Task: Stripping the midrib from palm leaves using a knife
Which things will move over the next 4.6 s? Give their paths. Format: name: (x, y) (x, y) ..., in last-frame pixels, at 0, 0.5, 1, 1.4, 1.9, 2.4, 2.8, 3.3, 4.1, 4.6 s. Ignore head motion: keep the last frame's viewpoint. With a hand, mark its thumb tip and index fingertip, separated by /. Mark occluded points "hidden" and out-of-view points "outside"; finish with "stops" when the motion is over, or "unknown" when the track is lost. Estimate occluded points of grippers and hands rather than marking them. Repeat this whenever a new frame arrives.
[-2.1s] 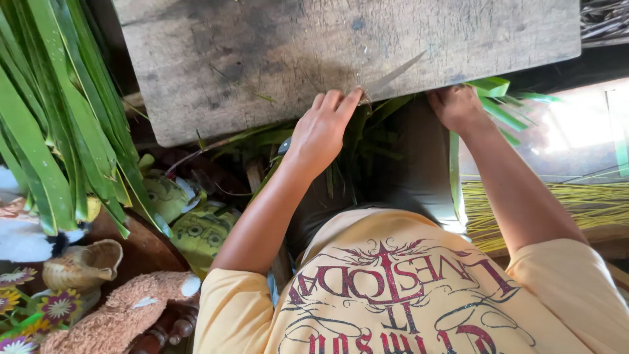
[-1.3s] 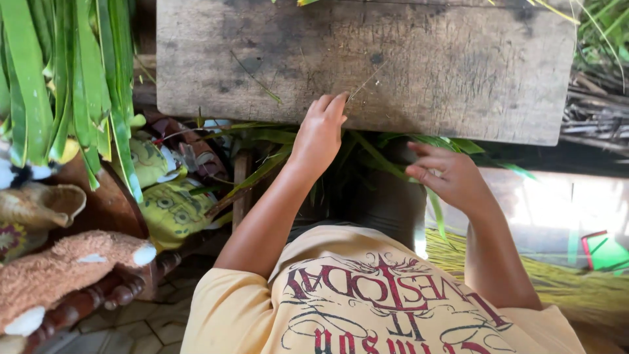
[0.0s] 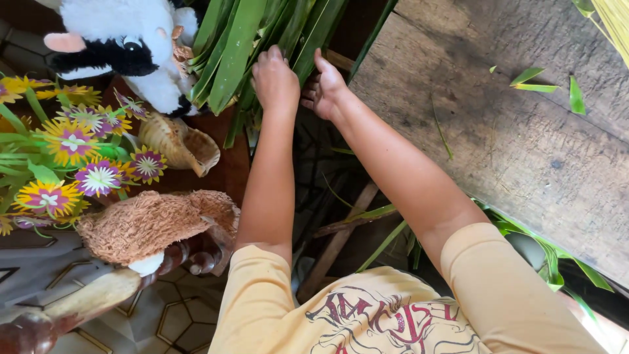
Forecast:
knife with black handle: hidden hidden hidden hidden hidden (281, 80) (293, 73) (375, 101) (459, 120) (461, 118)
bunch of green palm leaves: (322, 29) (325, 31) (325, 35) (319, 43) (318, 44) (315, 56) (337, 59) (417, 79) (536, 138) (534, 126)
left hand: (281, 65)/(280, 57) (291, 72)/(294, 70) (291, 74)/(291, 73) (297, 77)/(298, 76) (275, 79)/(277, 72) (285, 90)/(290, 88) (307, 96)/(312, 92) (387, 120)/(390, 122) (485, 105)/(471, 114) (488, 107)/(469, 114)
right hand: (317, 49)/(307, 74) (309, 42)/(298, 65) (301, 48)/(290, 60) (299, 58)/(297, 67) (303, 58)/(308, 66) (296, 64)/(300, 75) (315, 75)/(325, 82) (400, 104)/(392, 105) (531, 212)/(551, 174) (575, 199)/(592, 167)

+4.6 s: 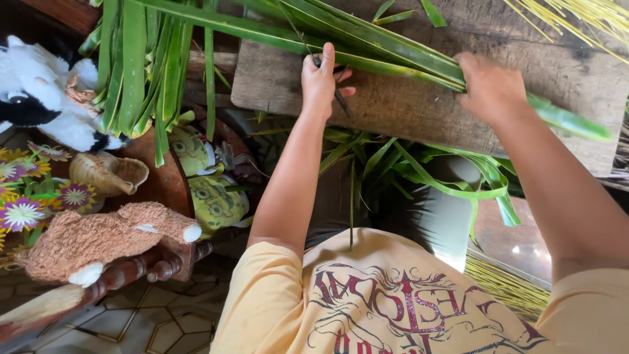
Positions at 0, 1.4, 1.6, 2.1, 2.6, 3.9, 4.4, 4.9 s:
knife with black handle: (318, 63) (402, 159) (400, 161) (402, 155) (361, 130) (375, 129) (393, 130) (398, 127)
bunch of green palm leaves: (369, 44) (444, 89) stops
single palm leaf with midrib: hidden (380, 115) (379, 118) (385, 116) (365, 130) (384, 132) (398, 131) (407, 132)
left hand: (329, 44)/(329, 58) (396, 169)/(397, 140) (391, 173)/(396, 144) (383, 173)/(389, 150) (359, 150)/(352, 125) (372, 143)/(368, 126) (391, 143)/(386, 121) (396, 139)/(390, 120)
right hand: (459, 100)/(460, 65) (401, 154)/(396, 157) (397, 156)/(394, 163) (404, 161)/(400, 170) (402, 168)/(388, 159) (414, 159)/(407, 156) (410, 140)/(407, 142) (413, 136)/(407, 132)

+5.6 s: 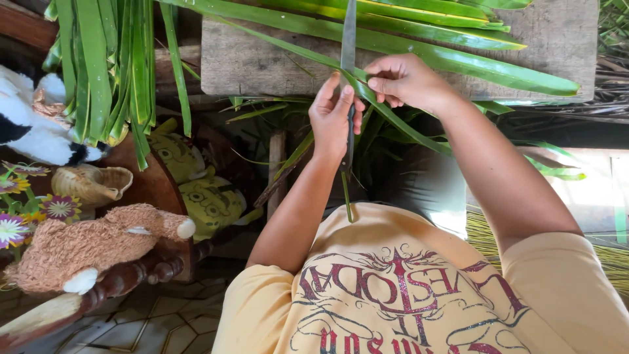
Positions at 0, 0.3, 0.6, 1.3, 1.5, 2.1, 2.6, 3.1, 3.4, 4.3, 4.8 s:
knife with black handle: (348, 74) (334, 71) (342, 77) (324, 85) (323, 84) (333, 91) (301, 103) (337, 100) (320, 85) (378, 110) (336, 87)
single palm leaf with midrib: (364, 81) (354, 81) (349, 80) (346, 91) (346, 92) (346, 95) (336, 88) (348, 99) (374, 94) (365, 88) (354, 98)
left hand: (350, 88)/(345, 71) (335, 88)/(329, 71) (342, 96)/(332, 73) (325, 94)/(317, 74) (326, 97)/(324, 83) (336, 105)/(329, 86) (301, 105)/(286, 95) (338, 113)/(332, 92) (327, 100)/(313, 71) (375, 117)/(370, 92) (338, 97)/(328, 77)
right hand: (368, 84)/(362, 81) (365, 86)/(357, 78) (343, 79)/(348, 87) (352, 94)/(358, 96) (352, 96)/(347, 91) (334, 93)/(343, 98) (327, 102)/(334, 99) (339, 102)/(329, 102) (369, 106)/(365, 113) (379, 103)/(386, 114) (375, 110)/(370, 105)

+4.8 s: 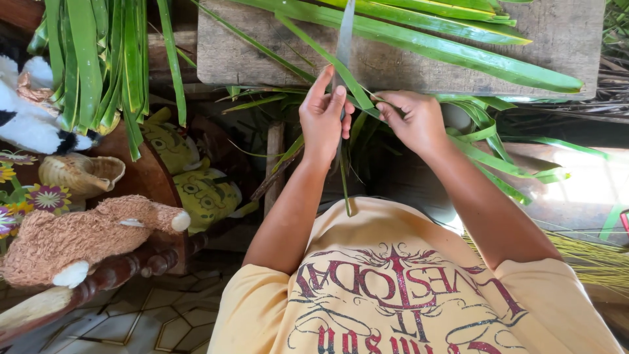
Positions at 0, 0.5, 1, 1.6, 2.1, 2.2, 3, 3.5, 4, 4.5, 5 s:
knife with black handle: (340, 79) (320, 72) (356, 92) (376, 99) (389, 111) (386, 108) (330, 74) (340, 83) (303, 65) (360, 86) (389, 101)
single palm leaf with midrib: (359, 90) (348, 91) (364, 89) (370, 87) (381, 79) (379, 83) (346, 89) (353, 84) (353, 92) (359, 82) (380, 83)
left hand: (341, 89)/(331, 68) (323, 84)/(309, 63) (355, 102)/(339, 74) (373, 109)/(374, 88) (387, 119)/(383, 89) (385, 114)/(381, 86) (332, 90)/(321, 71) (341, 94)/(332, 75) (308, 79)/(297, 64) (358, 97)/(351, 73) (384, 115)/(376, 82)
right hand: (380, 103)/(375, 99) (381, 104)/(352, 84) (377, 97)/(364, 90) (391, 115)/(391, 115) (393, 100)/(393, 104) (396, 103)/(403, 107) (380, 112)/(379, 111) (379, 108)/(376, 116) (411, 114)/(375, 87) (383, 110)/(381, 81) (398, 118)/(399, 131)

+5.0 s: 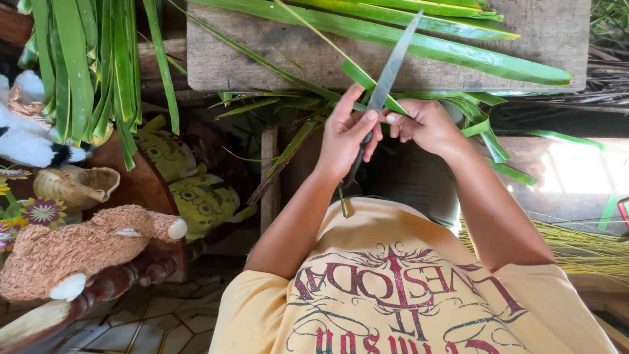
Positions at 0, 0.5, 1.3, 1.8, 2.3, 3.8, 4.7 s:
knife with black handle: (377, 100) (378, 102) (374, 105) (330, 78) (304, 72) (367, 87) (360, 94)
single palm leaf with midrib: (369, 83) (363, 79) (370, 97) (341, 94) (335, 99) (383, 78) (330, 65)
left hand: (373, 114)/(364, 81) (374, 114)/(371, 86) (367, 117)/(367, 92) (328, 95)/(320, 73) (306, 88)/(297, 71) (363, 103)/(360, 67) (355, 110)/(353, 83)
right hand: (388, 116)/(390, 129) (396, 95)/(388, 102) (382, 102)/(378, 110) (362, 128)/(357, 107) (379, 116)/(364, 106) (451, 79)/(436, 78) (369, 93)/(365, 98)

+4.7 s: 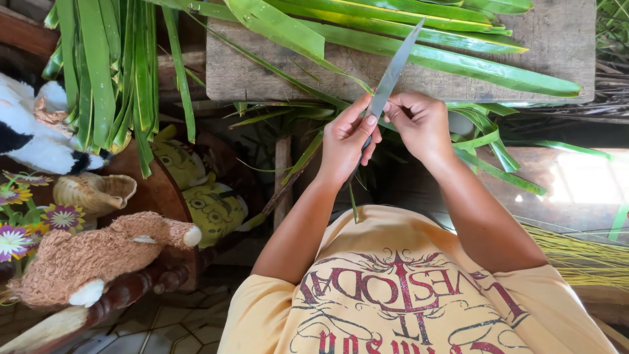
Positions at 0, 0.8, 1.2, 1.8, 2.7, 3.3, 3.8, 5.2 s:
knife with black handle: (377, 104) (359, 93) (341, 85) (305, 75) (311, 86) (365, 99) (309, 89) (321, 116)
single palm leaf with midrib: (349, 77) (345, 74) (357, 88) (348, 105) (339, 87) (344, 95) (353, 109) (360, 90)
left hand: (373, 119)/(371, 93) (355, 108)/(349, 87) (341, 101)/(333, 79) (305, 91)/(288, 71) (313, 95)/(297, 75) (363, 113)/(356, 90) (312, 99)/(309, 84) (324, 123)/(312, 108)
right hand: (386, 103)/(382, 108) (386, 109)/(375, 107) (379, 120)/(369, 110) (398, 122)/(386, 127) (396, 112)/(393, 107) (383, 109)/(377, 116) (396, 124)/(390, 125) (398, 107)/(389, 102)

